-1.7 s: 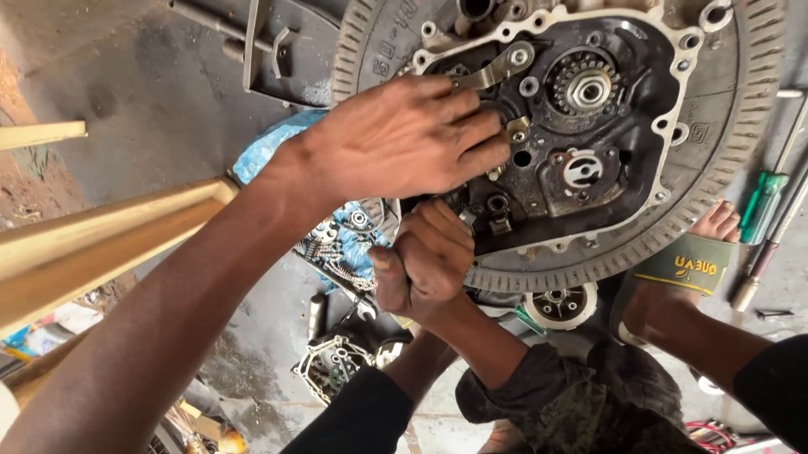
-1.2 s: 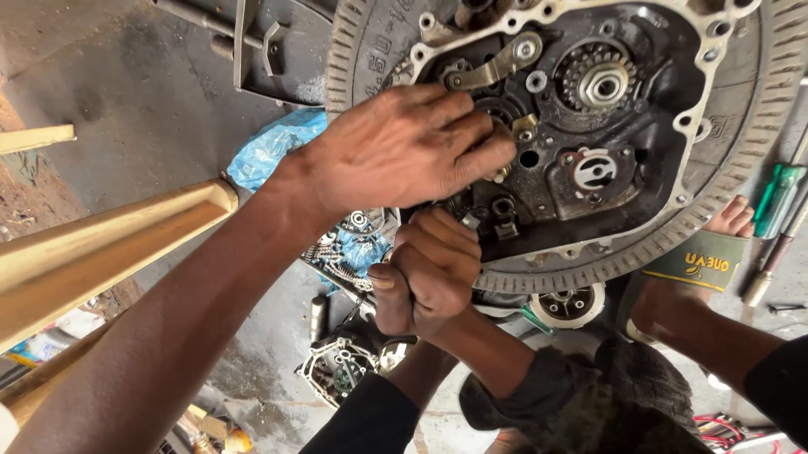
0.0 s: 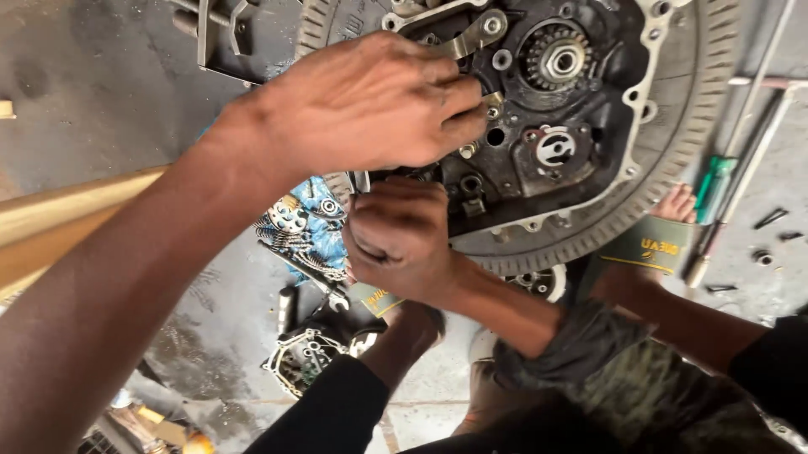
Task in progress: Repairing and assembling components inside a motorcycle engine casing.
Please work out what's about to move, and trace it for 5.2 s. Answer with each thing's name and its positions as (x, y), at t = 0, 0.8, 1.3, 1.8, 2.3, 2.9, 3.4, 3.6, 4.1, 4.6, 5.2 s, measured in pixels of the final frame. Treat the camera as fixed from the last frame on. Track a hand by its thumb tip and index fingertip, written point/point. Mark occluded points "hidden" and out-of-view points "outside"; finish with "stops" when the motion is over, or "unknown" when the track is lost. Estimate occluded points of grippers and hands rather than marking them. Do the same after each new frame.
dark steel shaft with gear: (394, 212) (417, 195) (423, 194) (429, 193) (435, 192) hidden hidden hidden hidden (422, 174) (436, 181)
left hand: (420, 107)/(464, 98) (429, 114)/(433, 101) (473, 102)/(441, 100) (426, 105)/(420, 102) (458, 104)/(434, 108) (421, 114)/(423, 85) (424, 115)/(421, 102) (398, 84)/(402, 86) (399, 102)/(398, 79) (471, 135)/(423, 57) (306, 267)/(251, 235)
right hand: (350, 216)/(384, 241) (374, 210)/(410, 243) (354, 244)/(374, 236) (339, 261)/(336, 235) (323, 318)/(321, 322) (320, 310)/(325, 299) (309, 332)/(324, 290) (316, 303)/(325, 292) (293, 339)/(283, 302) (344, 275)/(356, 243) (359, 227)/(405, 259)

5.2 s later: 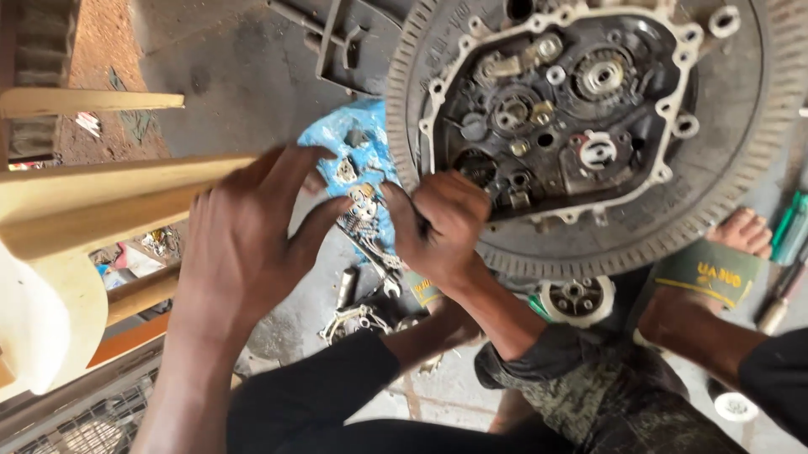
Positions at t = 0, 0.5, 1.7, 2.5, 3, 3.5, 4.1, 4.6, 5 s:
open metal engine casing with gears: (555, 116) (555, 116) (555, 116) (485, 161) (478, 133) (480, 138) (463, 149) (431, 195) (415, 204)
dark steel shaft with gear: (462, 184) (473, 179) (442, 183) hidden hidden hidden hidden hidden hidden
left hand: (347, 198)/(318, 169) (294, 222)/(278, 185) (353, 196)/(349, 165) (372, 200)/(368, 174) (363, 144)/(369, 121) (372, 149)/(372, 126) (369, 150)/(369, 113) (350, 204)/(350, 175) (348, 204)/(350, 176)
right hand: (388, 185)/(419, 223) (428, 158)/(439, 198) (358, 202)/(381, 221) (369, 242)/(368, 231) (358, 248)/(339, 237) (375, 230)/(368, 217) (358, 233)/(378, 207) (361, 209)/(407, 224) (386, 177)/(422, 204)

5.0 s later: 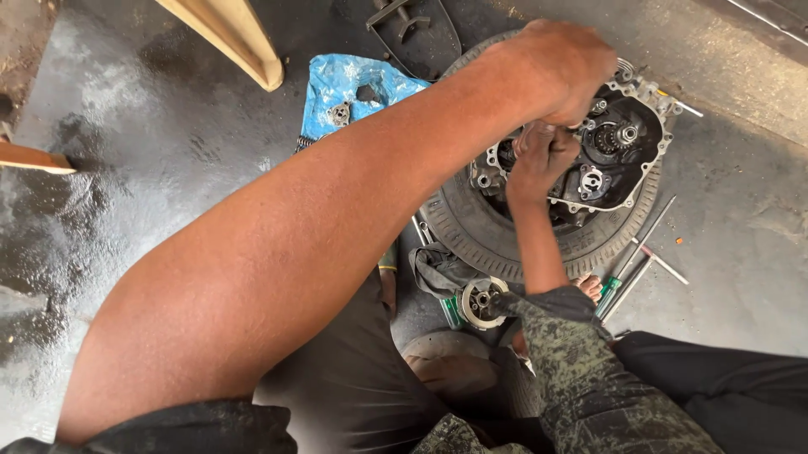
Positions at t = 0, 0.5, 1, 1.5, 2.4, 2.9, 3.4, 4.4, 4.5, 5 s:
open metal engine casing with gears: (583, 141) (595, 140) (595, 149) (608, 136) (608, 136) (622, 135) (596, 118) (595, 113) (594, 114) (588, 119)
left hand: (553, 111)/(565, 95) (605, 109)/(607, 104) (566, 125)/(560, 126) (560, 109)/(550, 111) (577, 116)/(581, 115) (589, 100)/(592, 80) (534, 72)/(536, 44) (524, 80)/(532, 70) (523, 88)/(529, 74) (524, 126)/(534, 108)
right hand: (558, 117)/(537, 155) (538, 126)/(523, 139) (514, 122)/(516, 136) (516, 114)/(510, 134) (524, 111)/(516, 140) (542, 109)/(525, 134) (532, 95)/(523, 135) (609, 100)/(595, 113) (609, 100)/(596, 106) (577, 113)/(582, 78)

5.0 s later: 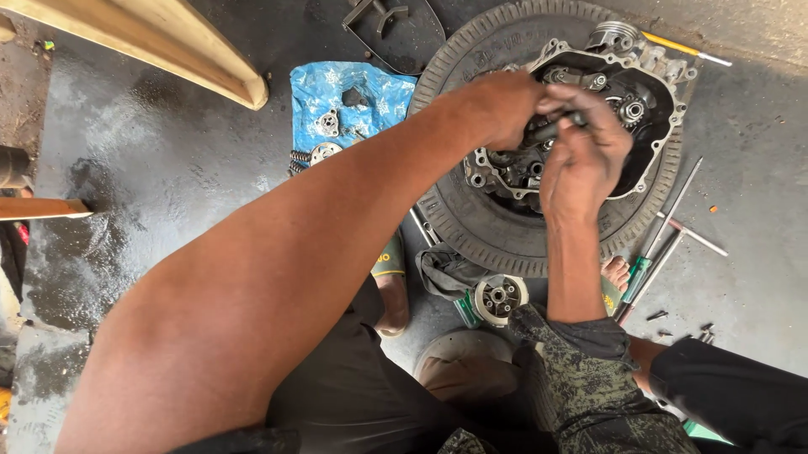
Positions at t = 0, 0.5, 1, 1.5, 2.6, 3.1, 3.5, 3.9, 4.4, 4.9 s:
open metal engine casing with gears: (581, 126) (573, 121) (575, 123) (574, 125) (577, 124) (583, 136) (587, 135) (579, 141) (593, 142) (603, 140)
dark steel shaft with gear: (540, 134) (522, 138) (518, 143) (520, 141) (521, 146) (516, 151) (512, 155) (508, 159) hidden hidden
left hand: (513, 140)/(523, 119) (515, 154)/(509, 107) (507, 130)/(528, 109) (496, 129)/(506, 104) (494, 126)/(515, 111) (499, 108)/(513, 101) (508, 99)/(516, 94) (502, 100)/(512, 85) (494, 98)/(502, 92) (491, 99)/(490, 87)
right hand: (564, 126)/(563, 92) (511, 127)/(516, 113) (493, 138)/(527, 131) (495, 135)/(531, 133) (498, 149)/(508, 134) (548, 129)/(517, 161) (518, 131)/(503, 166) (510, 128)/(493, 144) (514, 133)/(519, 175) (553, 132)/(519, 163)

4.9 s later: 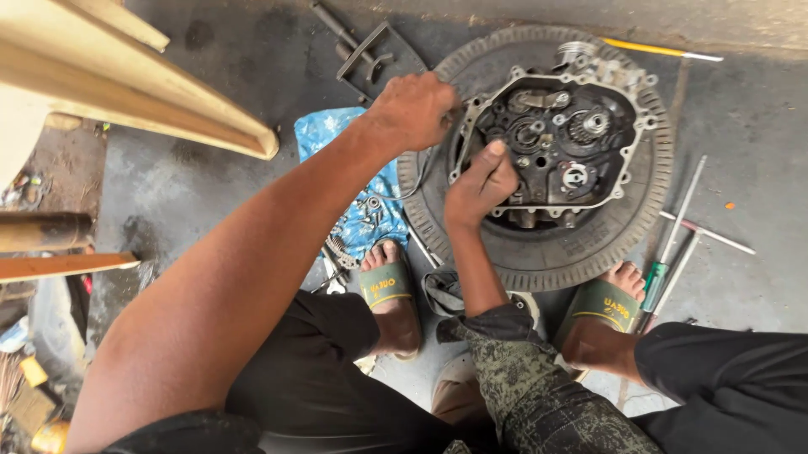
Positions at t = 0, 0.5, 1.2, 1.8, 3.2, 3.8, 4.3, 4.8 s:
open metal engine casing with gears: (553, 143) (548, 136) (558, 135) (567, 115) stops
left hand: (444, 121)/(443, 111) (435, 131)/(437, 123) (433, 128)/(439, 117) (425, 130)/(433, 124) (417, 130)/(427, 119) (417, 132)/(424, 122) (424, 129)/(438, 121) (461, 150)/(482, 124)
right hand: (496, 143)/(477, 174) (485, 136)/(484, 174) (493, 134)/(480, 166) (496, 132)/(483, 165) (495, 119)/(476, 150) (489, 125)/(468, 159) (480, 125)/(469, 159) (499, 140)/(474, 156)

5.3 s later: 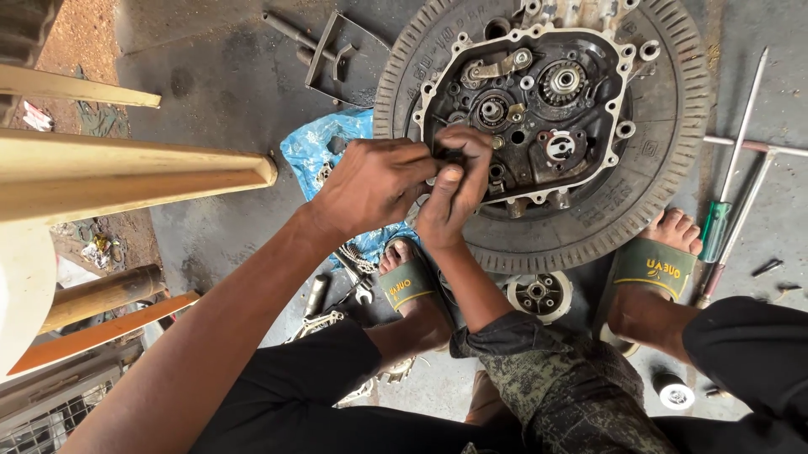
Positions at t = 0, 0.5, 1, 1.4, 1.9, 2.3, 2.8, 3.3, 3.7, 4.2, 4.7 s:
dark steel shaft with gear: (449, 155) (441, 163) hidden hidden hidden hidden (418, 170) (431, 165) (432, 164) hidden hidden
left hand: (417, 181)/(426, 175) (404, 169)/(412, 159) (390, 151)/(401, 143) (398, 161)/(398, 144) (408, 181)/(418, 145) (413, 186)/(427, 155) (407, 177)/(419, 160) (405, 168)/(430, 156) (406, 172)/(421, 158) (432, 173)/(416, 149) (404, 208)/(402, 180)
right hand: (448, 174)/(443, 144) (429, 166)/(425, 161) (425, 144)/(413, 180) (406, 143)/(420, 180) (410, 143)/(410, 103) (421, 153)/(419, 84) (432, 154)/(414, 91) (382, 175)/(437, 139) (390, 150)/(418, 142) (395, 150)/(399, 153) (400, 170)/(402, 177)

